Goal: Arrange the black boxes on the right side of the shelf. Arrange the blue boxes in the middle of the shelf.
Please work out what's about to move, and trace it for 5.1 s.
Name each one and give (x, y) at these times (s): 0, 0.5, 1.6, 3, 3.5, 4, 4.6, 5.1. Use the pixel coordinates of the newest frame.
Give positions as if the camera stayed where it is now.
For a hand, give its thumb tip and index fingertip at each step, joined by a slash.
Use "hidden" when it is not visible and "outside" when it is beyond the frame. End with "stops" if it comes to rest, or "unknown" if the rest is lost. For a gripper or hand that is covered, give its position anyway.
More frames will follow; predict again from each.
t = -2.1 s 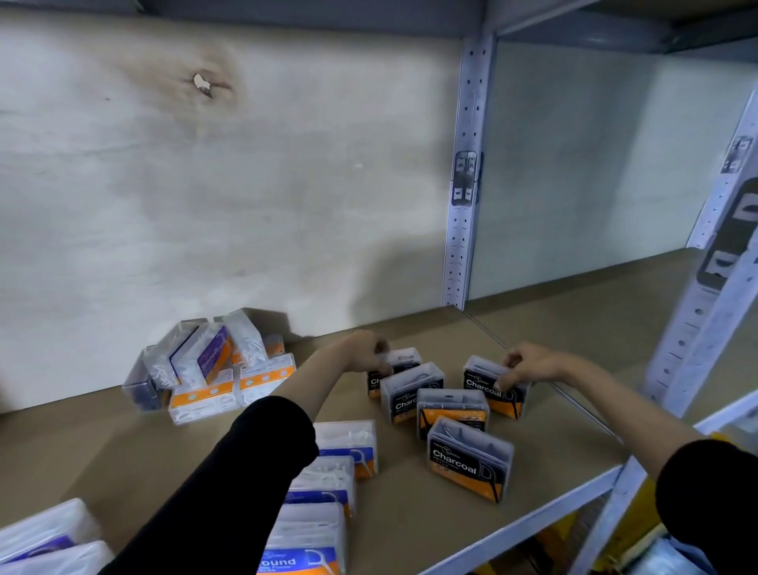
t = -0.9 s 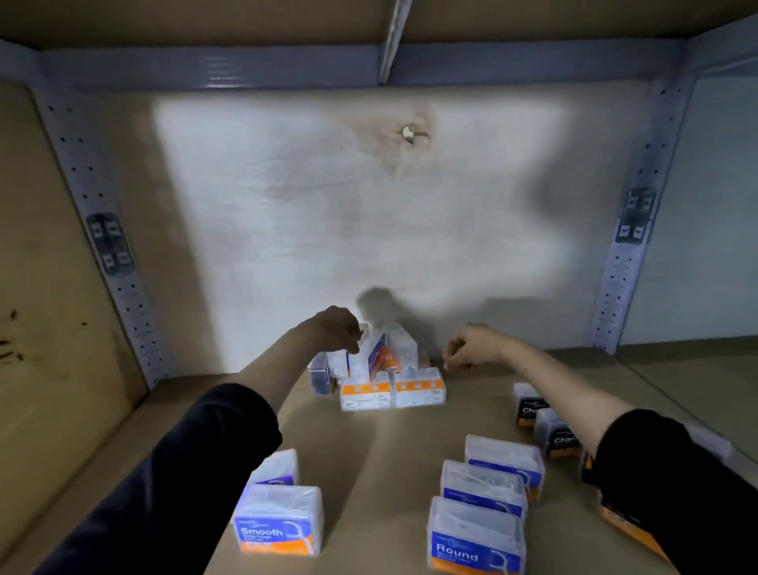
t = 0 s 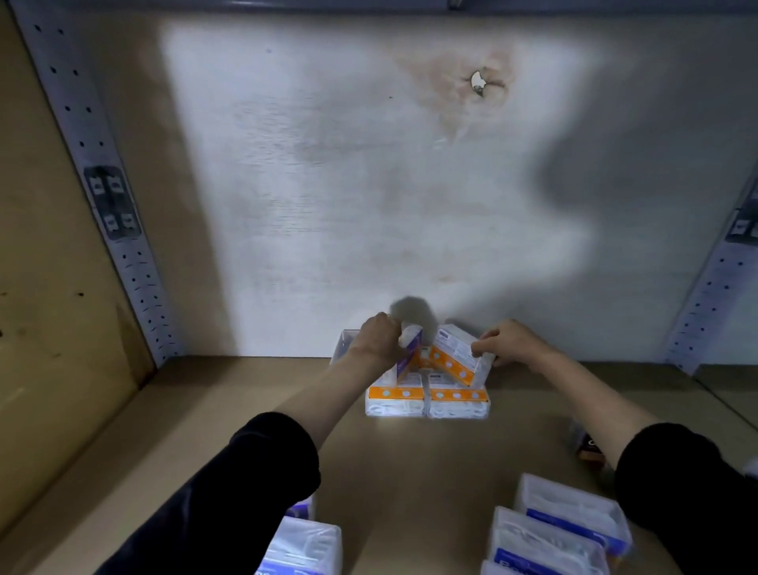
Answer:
purple-label Smooth floss box: (403, 352) (405, 356) (402, 365) (204, 497) (202, 505) (203, 490) stops
purple-label Smooth floss box: (461, 354) (452, 367) (458, 368) (355, 488) (353, 497) (352, 490) stops
left hand: (408, 342)/(397, 327) (404, 350)/(395, 332) (409, 362)/(400, 338) (207, 477)/(223, 433) (206, 484)/(222, 438) (251, 423)/(261, 400) (389, 327)/(366, 316) (381, 345)/(368, 329)
right hand: (471, 350)/(474, 354) (468, 383)/(460, 357) (461, 375)/(461, 340) (356, 489)/(363, 440) (337, 477)/(357, 459) (416, 429)/(415, 419) (449, 415)/(444, 370) (455, 364)/(459, 362)

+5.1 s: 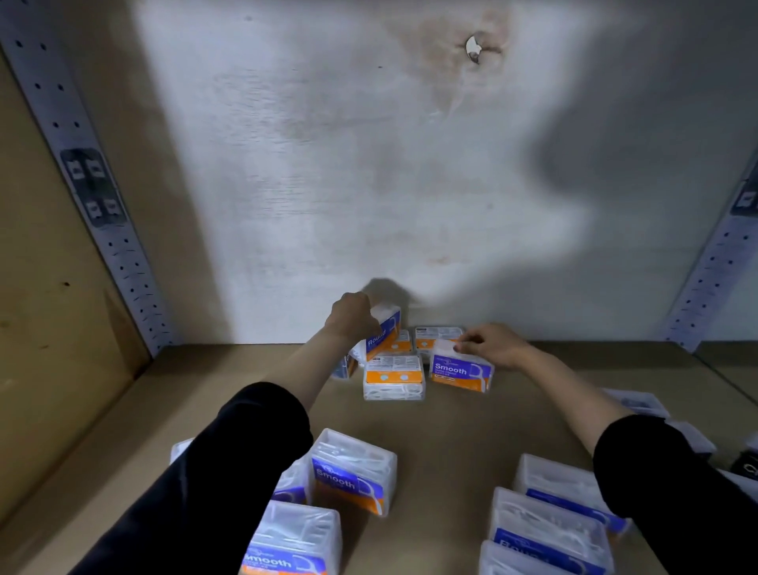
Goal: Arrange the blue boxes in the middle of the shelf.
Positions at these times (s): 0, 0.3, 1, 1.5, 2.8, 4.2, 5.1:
purple-label Smooth floss box: (461, 366) (461, 367) (469, 363) (510, 372) (577, 402) (307, 412) (303, 427)
blue Round floss box: (378, 332) (377, 333) (375, 339) (380, 381) (486, 493) hidden (484, 477)
left hand: (377, 329)/(364, 313) (379, 334)/(365, 313) (372, 336)/(366, 321) (384, 363)/(377, 337) (485, 465)/(464, 422) (133, 511)/(118, 489) (132, 510)/(115, 480)
right hand: (453, 346)/(457, 344) (452, 363)/(456, 342) (466, 365)/(471, 342) (506, 375)/(512, 351) (573, 397)/(569, 364) (305, 422)/(311, 397) (304, 429)/(315, 407)

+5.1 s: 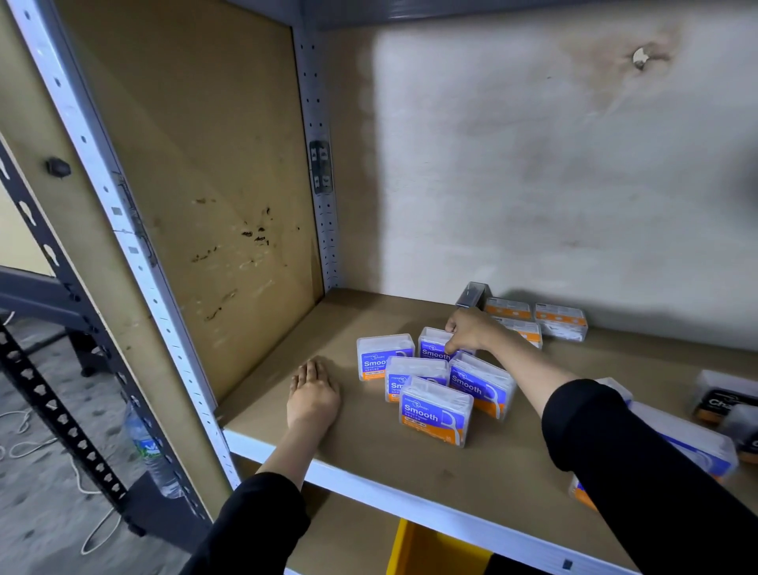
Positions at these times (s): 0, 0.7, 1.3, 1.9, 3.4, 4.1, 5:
purple-label Smooth floss box: (560, 322) (560, 322) (560, 322) (553, 318) (598, 320) (664, 313) (718, 332)
blue Round floss box: (519, 332) (519, 332) (519, 332) (522, 335) (526, 319) (574, 331) (596, 375)
left hand: (328, 374)/(315, 357) (333, 351)/(326, 348) (492, 313)/(498, 300) (513, 343)/(519, 322) (521, 321)/(519, 303) (566, 333)/(558, 309) (581, 377)/(572, 355)
right hand: (444, 350)/(451, 340) (499, 324)/(498, 312) (572, 327)/(573, 324) (562, 324)/(564, 308) (596, 321)/(603, 314) (667, 315)/(681, 306) (727, 336)/(731, 325)

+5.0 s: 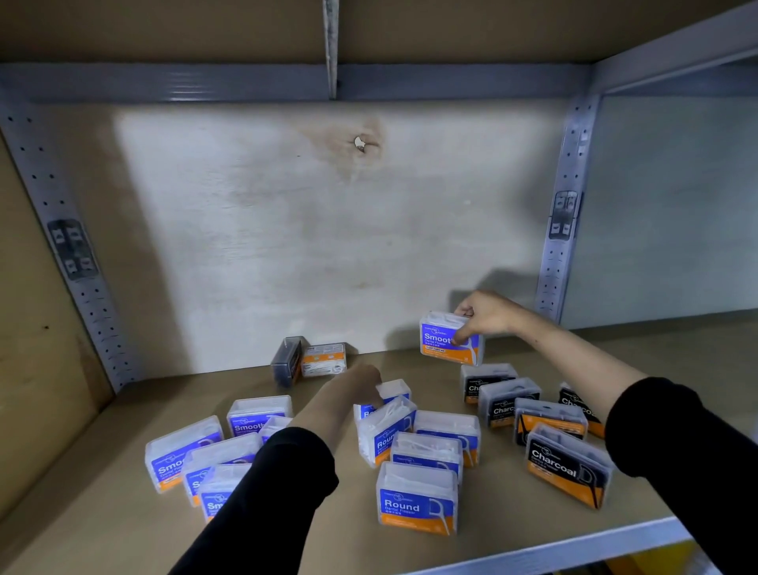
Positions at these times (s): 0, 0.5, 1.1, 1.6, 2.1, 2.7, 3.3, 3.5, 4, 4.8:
purple-label Smooth floss box: (451, 338) (446, 333) (321, 368) (170, 498) (156, 557) (163, 549) (186, 534) stops
left hand: (382, 402)/(376, 384) (369, 393)/(368, 371) (219, 402)/(218, 393) (85, 512)/(89, 497) (118, 528)/(110, 497) (123, 524)/(110, 499) (94, 489)/(101, 475) (127, 430)/(132, 423) (233, 364)/(238, 355) (282, 360)/(280, 352)
right hand: (452, 341)/(456, 331) (448, 336)/(450, 326) (323, 369)/(326, 353) (179, 500)/(202, 481) (159, 557)/(185, 527) (155, 553)/(185, 521) (241, 441)/(252, 429) (291, 398)/(294, 392) (330, 362)/(329, 359) (332, 361)/(332, 351)

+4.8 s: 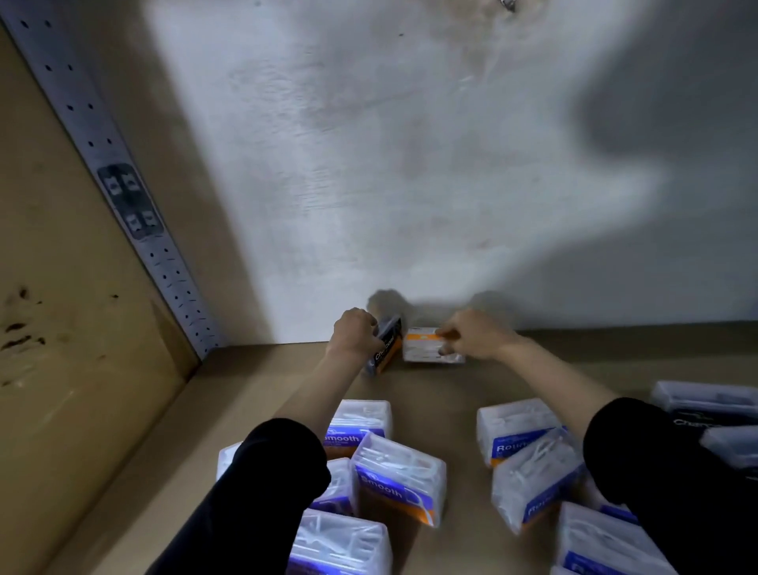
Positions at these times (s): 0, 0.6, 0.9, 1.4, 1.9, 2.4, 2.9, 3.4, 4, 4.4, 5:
black Charcoal floss box: (384, 344) (385, 345) (385, 346) (416, 358) (442, 360) (491, 357) (669, 367) outside outside outside outside
blue Round floss box: (431, 345) (443, 345) (453, 350) (542, 358) (567, 407) (603, 414) stops
left hand: (375, 341)/(372, 328) (375, 340)/(368, 330) (377, 345)/(361, 336) (407, 355)/(398, 339) (429, 348)/(419, 331) (471, 342)/(461, 320) (622, 345)/(598, 310) (714, 354)/(687, 318) outside outside outside
right hand: (438, 347)/(437, 331) (428, 342)/(445, 335) (450, 354)/(459, 333) (545, 362)/(538, 332) (572, 409)/(564, 381) (632, 402)/(621, 363) outside/(746, 523) outside/(726, 562) outside/(727, 554) outside/(726, 557) outside/(725, 556)

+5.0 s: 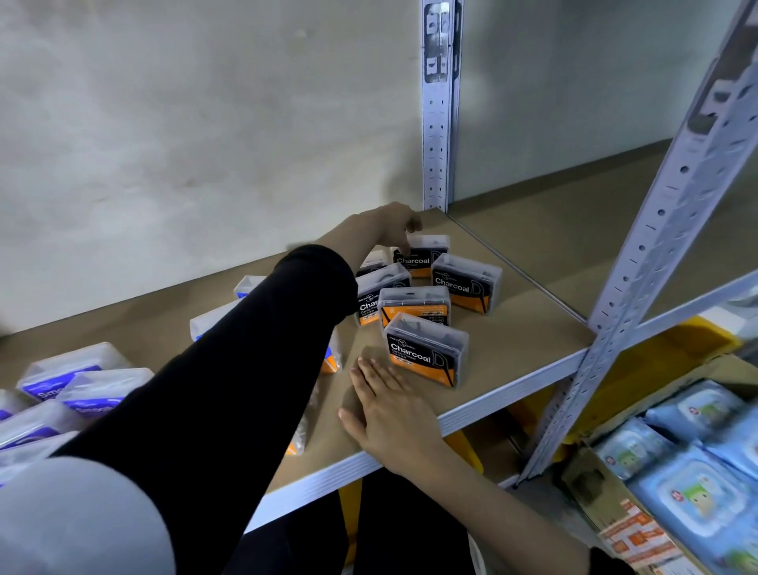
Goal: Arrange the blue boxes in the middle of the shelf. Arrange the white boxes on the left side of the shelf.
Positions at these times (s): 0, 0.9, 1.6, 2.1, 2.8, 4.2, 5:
black Charcoal floss box: (374, 260) (374, 260) (366, 268) (362, 264) hidden (351, 257) (351, 257)
black Charcoal floss box: (465, 283) (465, 283) (465, 283) (465, 283) (465, 284) (420, 266) (421, 268)
black Charcoal floss box: (380, 290) (380, 290) (380, 290) (380, 290) (380, 290) (372, 279) (361, 279)
black Charcoal floss box: (415, 306) (415, 306) (415, 306) (415, 306) (415, 306) (415, 306) (461, 303)
black Charcoal floss box: (425, 350) (425, 350) (425, 350) (425, 350) (425, 350) (425, 350) (391, 332)
black Charcoal floss box: (422, 254) (409, 250) (415, 253) (409, 250) (404, 241) stops
left hand: (407, 252)/(414, 224) (346, 253)/(353, 238) (351, 263)/(354, 254) (345, 257)/(350, 255) (371, 257)/(376, 257) (366, 274)/(377, 256) (378, 321)/(387, 305)
right hand: (334, 404)/(348, 356) (372, 300)/(363, 288) (435, 252)/(429, 242) (429, 247)/(415, 236) (436, 249)/(433, 248) (430, 262)/(419, 252) (464, 293)/(449, 271)

